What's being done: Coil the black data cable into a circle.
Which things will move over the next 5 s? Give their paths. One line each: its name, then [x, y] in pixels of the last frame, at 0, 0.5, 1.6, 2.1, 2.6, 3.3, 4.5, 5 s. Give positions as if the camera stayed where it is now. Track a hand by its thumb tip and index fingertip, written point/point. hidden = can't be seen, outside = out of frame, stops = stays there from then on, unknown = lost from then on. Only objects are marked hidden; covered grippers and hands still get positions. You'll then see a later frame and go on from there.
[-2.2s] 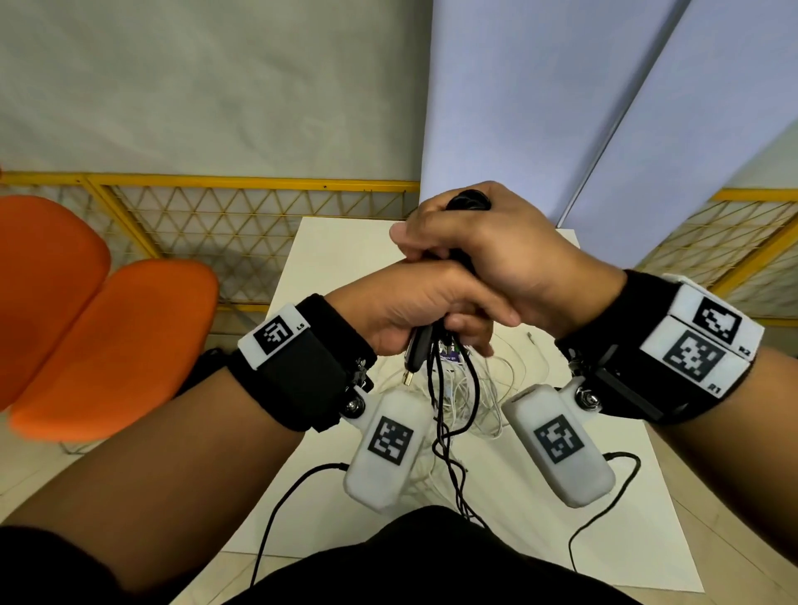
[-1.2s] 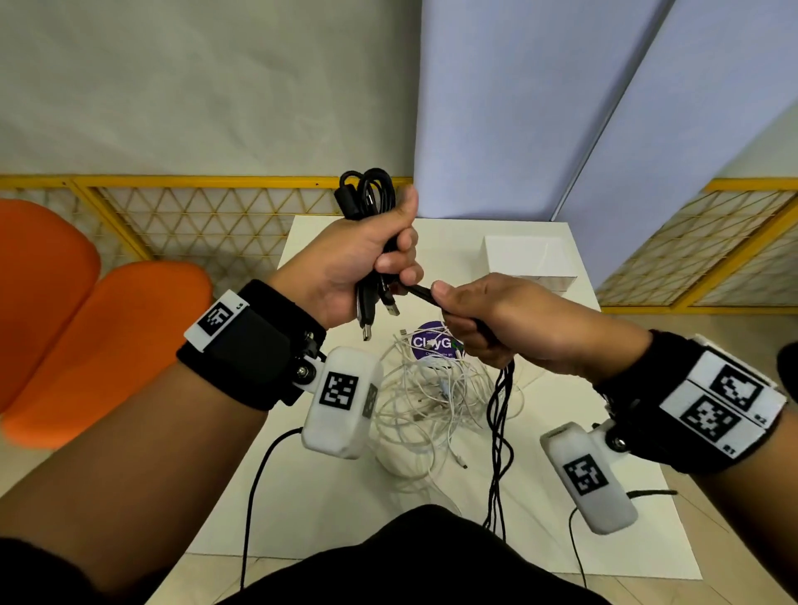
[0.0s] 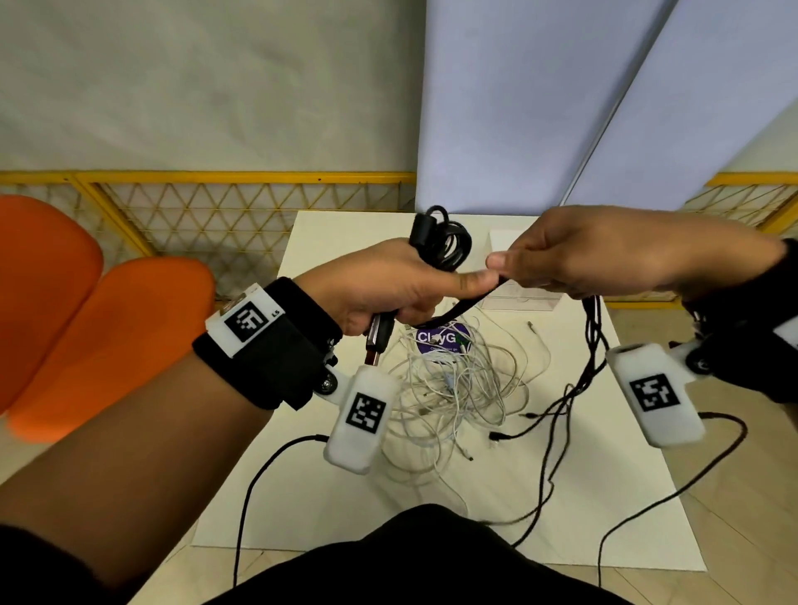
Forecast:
black cable bundle: [434, 262] [462, 283] [454, 341] [459, 327] [446, 359] [425, 370] [424, 254] [421, 252]
left hand: [500, 285]/[450, 294] [478, 338]/[457, 327] [497, 360]/[487, 343] [530, 337]/[487, 371] [512, 364]/[479, 368] [504, 364]/[449, 351] [465, 284]/[420, 295] [466, 279]/[433, 297]
right hand: [482, 263]/[559, 262] [476, 251]/[529, 280] [485, 278]/[495, 280] [479, 280]/[489, 287] [478, 280]/[492, 288] [488, 292]/[493, 297] [462, 244]/[494, 257] [454, 214]/[456, 253]

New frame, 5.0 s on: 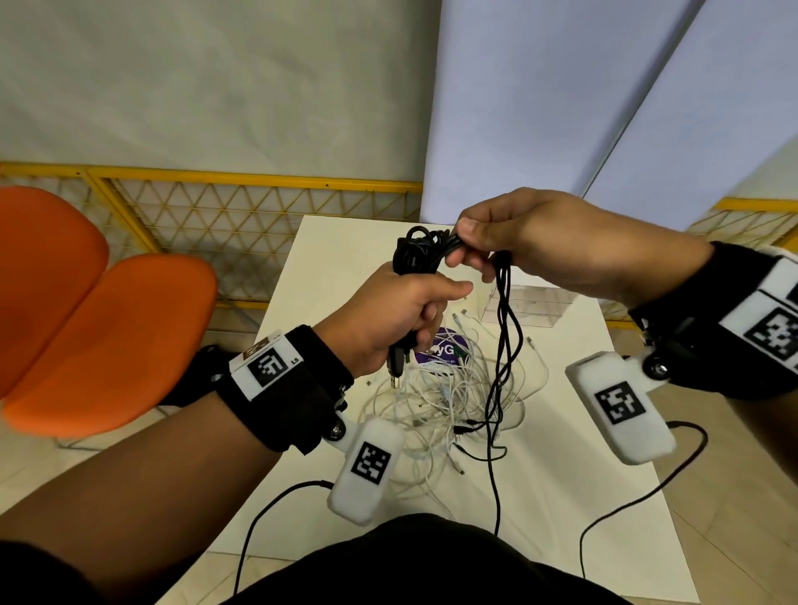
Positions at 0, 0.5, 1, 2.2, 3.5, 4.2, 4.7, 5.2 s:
black cable bundle: [420, 264] [418, 269] [404, 256] [419, 266] [429, 276] [419, 271] [419, 248] [433, 263]
left hand: [464, 293]/[430, 310] [474, 281]/[457, 323] [440, 246]/[421, 284] [428, 258]/[447, 280] [441, 239]/[452, 257] [447, 235]/[435, 272] [434, 262]/[440, 277] [444, 211]/[445, 271]
right hand: [455, 229]/[455, 268] [440, 235]/[456, 269] [440, 228]/[447, 257] [424, 271]/[448, 264] [432, 255]/[428, 277] [443, 237]/[434, 272] [454, 240]/[446, 279] [449, 239]/[453, 278]

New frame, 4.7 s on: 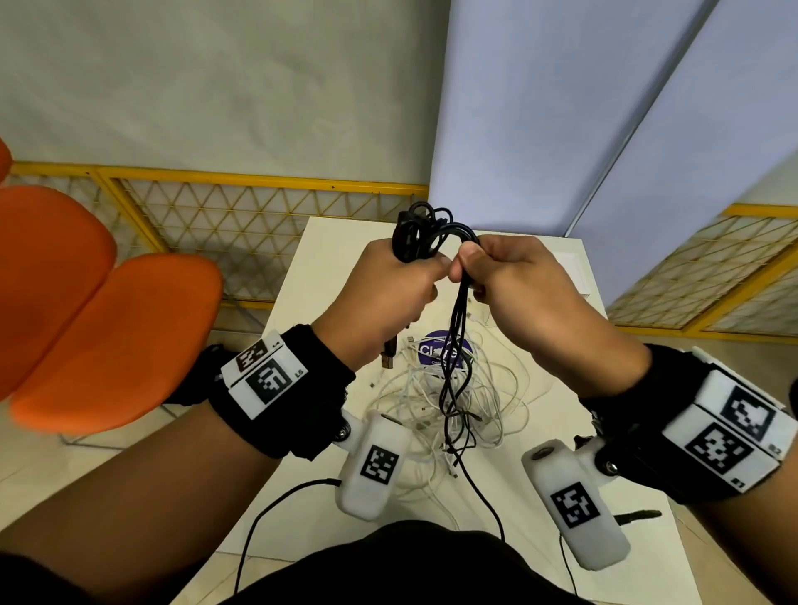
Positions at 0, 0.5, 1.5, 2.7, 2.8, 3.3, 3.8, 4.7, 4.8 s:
black cable bundle: [426, 252] [440, 267] [428, 274] [451, 304] [448, 298] [347, 224] [370, 245] [389, 250] [392, 249]
left hand: [441, 266]/[447, 281] [452, 215]/[452, 276] [476, 229]/[468, 271] [489, 303]/[480, 301] [487, 290]/[481, 296] [379, 144]/[400, 161] [427, 179]/[379, 233] [445, 207]/[431, 251] [449, 209]/[433, 254]
right hand: [461, 244]/[453, 283] [456, 243]/[460, 283] [447, 257]/[490, 265] [421, 219]/[427, 241] [429, 206]/[425, 233] [457, 340]/[521, 360] [542, 423]/[580, 419] [442, 317]/[495, 340] [456, 307]/[519, 324]

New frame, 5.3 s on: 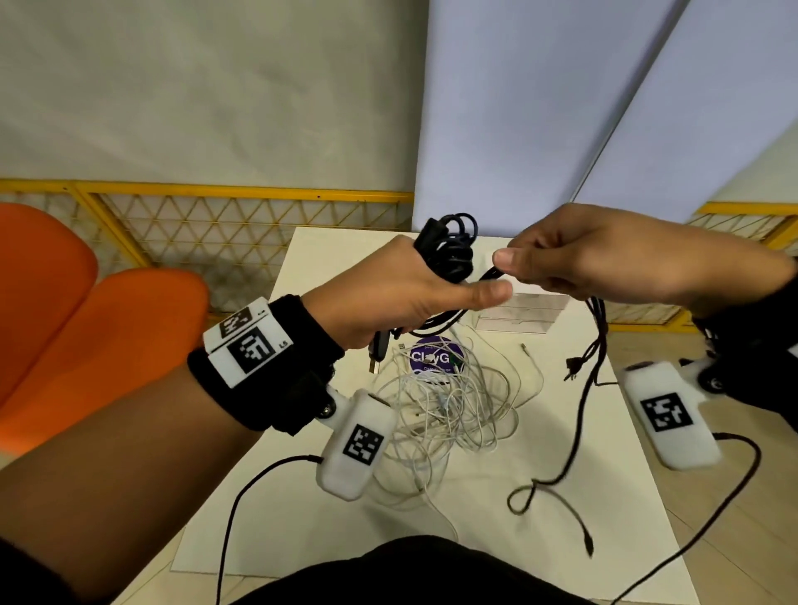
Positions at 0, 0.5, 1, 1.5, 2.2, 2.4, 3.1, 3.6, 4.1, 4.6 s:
black cable bundle: [443, 264] [451, 287] [425, 362] [431, 379] [434, 371] [435, 371] [443, 351] [434, 367] [434, 372] [429, 316]
left hand: [507, 291]/[450, 298] [472, 338]/[449, 335] [487, 361]/[454, 350] [500, 380]/[478, 385] [506, 360]/[491, 377] [498, 366]/[484, 371] [515, 380]/[480, 387] [492, 370]/[482, 395] [515, 363]/[451, 390] [474, 301]/[423, 352]
right hand: [485, 259]/[563, 270] [469, 249]/[536, 277] [459, 320]/[440, 291] [458, 335]/[483, 313] [462, 313]/[475, 304] [460, 315]/[472, 306] [476, 322]/[480, 310] [456, 326]/[455, 323] [459, 332]/[474, 325] [449, 316]/[433, 274]

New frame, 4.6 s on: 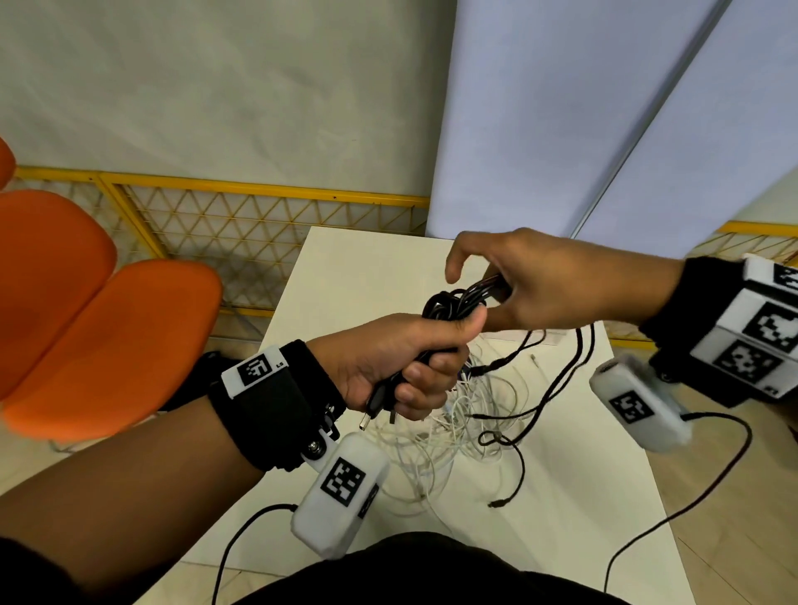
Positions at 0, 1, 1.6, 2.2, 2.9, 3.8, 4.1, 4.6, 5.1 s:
black cable bundle: [443, 322] [432, 266] [440, 263] [446, 280] [427, 288] [456, 300] [458, 300] [467, 298] [468, 298]
left hand: [490, 309]/[436, 358] [464, 210]/[458, 276] [487, 203]/[463, 271] [487, 329]/[476, 330] [484, 313]/[482, 339] [504, 340]/[498, 346] [523, 339]/[503, 354] [516, 344]/[479, 331] [520, 332]/[496, 333]
right hand: [463, 323]/[449, 280] [480, 213]/[468, 267] [465, 219]/[446, 260] [460, 290]/[465, 299] [443, 279]/[425, 235] [416, 229]/[427, 234] [403, 219]/[433, 258] [410, 222]/[454, 254] [415, 191]/[435, 196]

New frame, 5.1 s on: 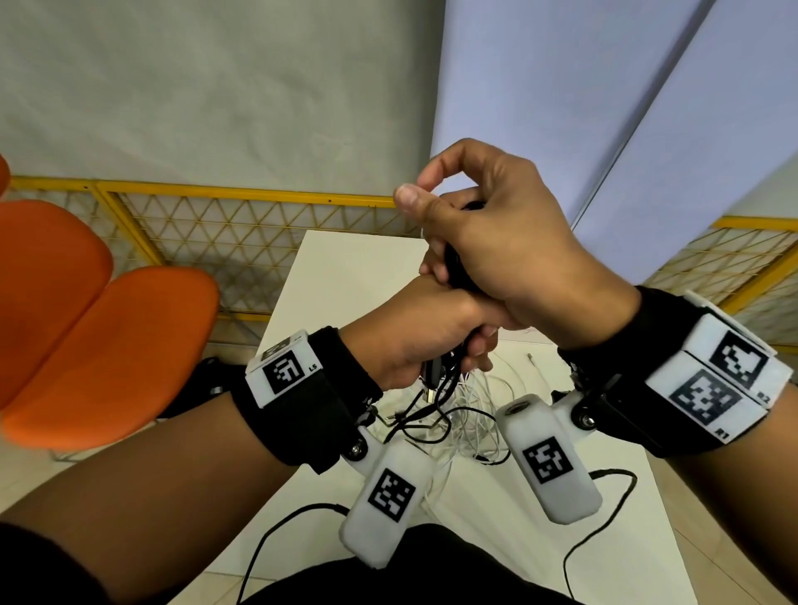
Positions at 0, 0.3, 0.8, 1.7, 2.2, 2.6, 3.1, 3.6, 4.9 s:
black cable bundle: [455, 299] [422, 264] [393, 238] [384, 250] [405, 269] [438, 286] [444, 327] [440, 341] [432, 390]
left hand: [508, 331]/[483, 333] [481, 277]/[451, 296] [442, 201]/[423, 247] [423, 208]/[429, 233] [457, 260]/[456, 291] [486, 302]/[447, 323] [474, 388]/[446, 376] [440, 397]/[428, 392] [487, 398]/[475, 411]
right hand: [400, 194]/[421, 198] [435, 164]/[435, 185] [404, 328]/[403, 286] [438, 328]/[468, 362] [462, 333]/[510, 355] [466, 321]/[511, 341] [462, 319]/[515, 338] [449, 358]/[480, 336] [464, 355]/[474, 336]

